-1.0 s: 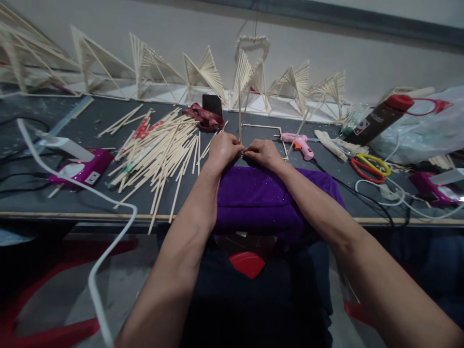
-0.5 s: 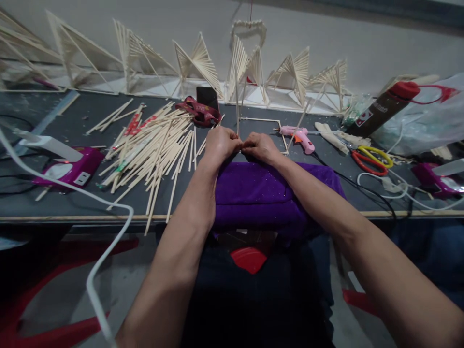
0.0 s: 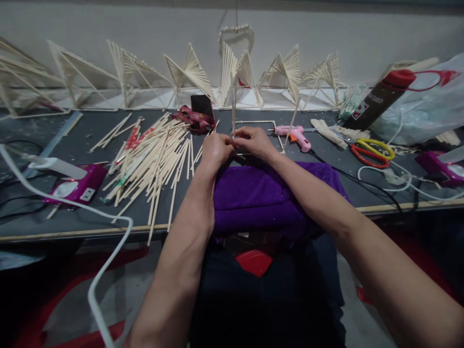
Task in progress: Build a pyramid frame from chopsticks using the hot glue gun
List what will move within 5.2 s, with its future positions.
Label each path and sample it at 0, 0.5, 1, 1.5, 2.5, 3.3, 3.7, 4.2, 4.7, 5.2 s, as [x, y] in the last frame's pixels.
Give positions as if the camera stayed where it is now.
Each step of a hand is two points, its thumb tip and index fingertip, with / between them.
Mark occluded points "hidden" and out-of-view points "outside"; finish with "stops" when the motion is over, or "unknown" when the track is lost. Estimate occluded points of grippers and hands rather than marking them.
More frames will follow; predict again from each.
wooden chopstick: [234, 106] [248, 112] [250, 111] [248, 115] [241, 108] [235, 111] [236, 110] [237, 108] [244, 104] [244, 104]
left hand: [232, 148]/[233, 149] [228, 156]/[229, 155] [232, 156]/[230, 155] [231, 155]/[230, 155] [230, 156]/[230, 157] [229, 151]/[229, 156] [224, 128]/[221, 143] [224, 138]/[223, 143] [223, 134]/[225, 138] [214, 118]/[205, 139]

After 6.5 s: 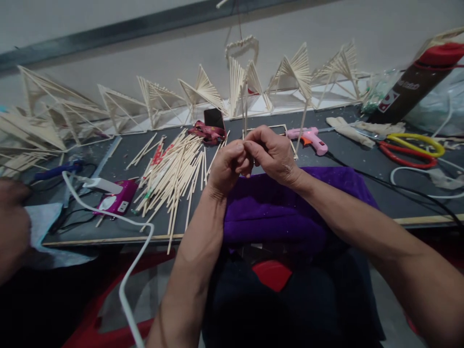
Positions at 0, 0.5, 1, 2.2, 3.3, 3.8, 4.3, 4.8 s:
left hand: [246, 135]/[237, 161] [229, 124]/[225, 151] [237, 136]/[234, 137] [230, 122]/[233, 141] [240, 134]/[237, 142] [230, 128]/[226, 141] [229, 139]/[224, 138] [228, 138]/[227, 137]
right hand: [243, 142]/[244, 148] [257, 137]/[260, 148] [247, 161]/[252, 163] [247, 172]/[249, 172] [238, 177]/[245, 177] [238, 176]/[246, 176] [234, 186]/[240, 183] [241, 172]/[239, 174]

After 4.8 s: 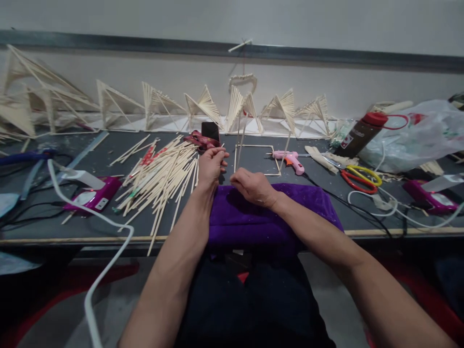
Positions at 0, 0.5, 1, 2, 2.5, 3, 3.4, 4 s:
left hand: [224, 150]/[224, 149] [227, 120]/[228, 110] [224, 138]/[225, 129] [225, 139]/[227, 134] [224, 152]/[227, 143] [224, 153]/[226, 148] [219, 152]/[222, 144] [215, 173]/[211, 173]
right hand: [232, 181]/[230, 183] [227, 196]/[230, 197] [221, 205]/[224, 205] [221, 209]/[223, 207] [222, 207]/[223, 206] [230, 188]/[238, 193] [240, 173]/[244, 177] [233, 187]/[240, 191]

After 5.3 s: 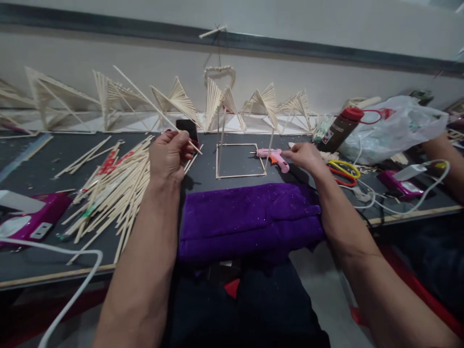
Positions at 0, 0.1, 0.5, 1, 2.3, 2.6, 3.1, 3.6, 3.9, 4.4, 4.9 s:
pink hot glue gun: [273, 157] [274, 155] [290, 130] [319, 123] [266, 156] [269, 155] [306, 122] hidden hidden hidden [276, 154]
wooden chopstick: [157, 109] [158, 100] [182, 124] [176, 137] [174, 131] [177, 133] [170, 127] [181, 122] [190, 110] [244, 116] [234, 139]
left hand: [190, 135]/[186, 139] [197, 128]/[188, 136] [216, 140]/[210, 142] [196, 135]/[195, 138] [202, 141]/[199, 138] [201, 142]/[198, 139] [206, 143]/[200, 139] [209, 146]/[204, 134] [221, 152]/[217, 147] [219, 157]/[222, 152] unknown
right hand: [284, 152]/[289, 158] [278, 162]/[283, 166] [290, 141]/[291, 144] [306, 148]/[300, 139] [262, 170]/[264, 178] [267, 170]/[264, 176] [299, 127]/[303, 135] unknown

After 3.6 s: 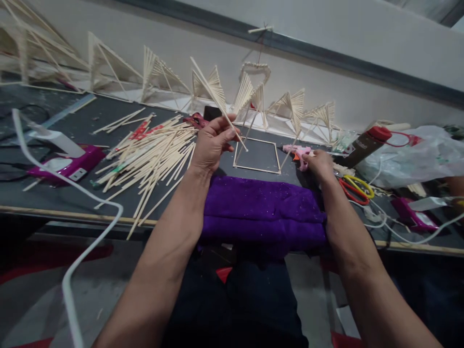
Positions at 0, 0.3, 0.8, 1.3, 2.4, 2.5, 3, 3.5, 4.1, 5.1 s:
wooden chopstick: [219, 104] [232, 94] [280, 110] [260, 131] [255, 135] [255, 135] [254, 136] [250, 131] stops
left hand: [237, 132]/[235, 120] [248, 140]/[245, 135] [243, 145]/[246, 141] unknown

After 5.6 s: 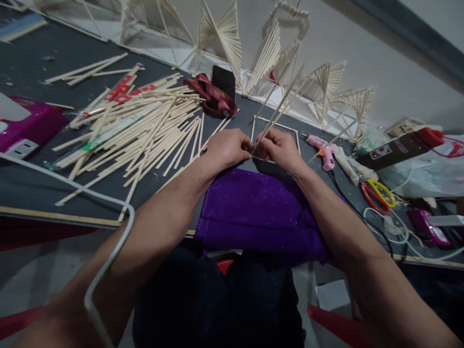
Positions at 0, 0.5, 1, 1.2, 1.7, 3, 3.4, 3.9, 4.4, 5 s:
wooden chopstick: [278, 110] [276, 110] [274, 105] [276, 110] [280, 112] [294, 126] [297, 127] [284, 129] stops
wooden chopstick: hidden hidden hidden hidden hidden [271, 118] [275, 114] [271, 107] [276, 98] [272, 101]
left hand: [246, 155]/[252, 151] [248, 154]/[252, 152] [248, 154]/[252, 153] [245, 153]/[251, 149] [270, 128]/[276, 126] [269, 128]/[272, 128] [269, 128]/[269, 131] [269, 127]/[268, 128] [267, 108]/[266, 105] [276, 71]/[285, 67]
right hand: [256, 140]/[256, 145] [252, 136]/[255, 145] [253, 138]/[256, 146] [254, 139]/[256, 146] [253, 138]/[255, 146] [256, 142]/[261, 152] [254, 142]/[261, 156] [277, 124]/[273, 123] [277, 87]/[273, 97] [276, 76]/[271, 95]

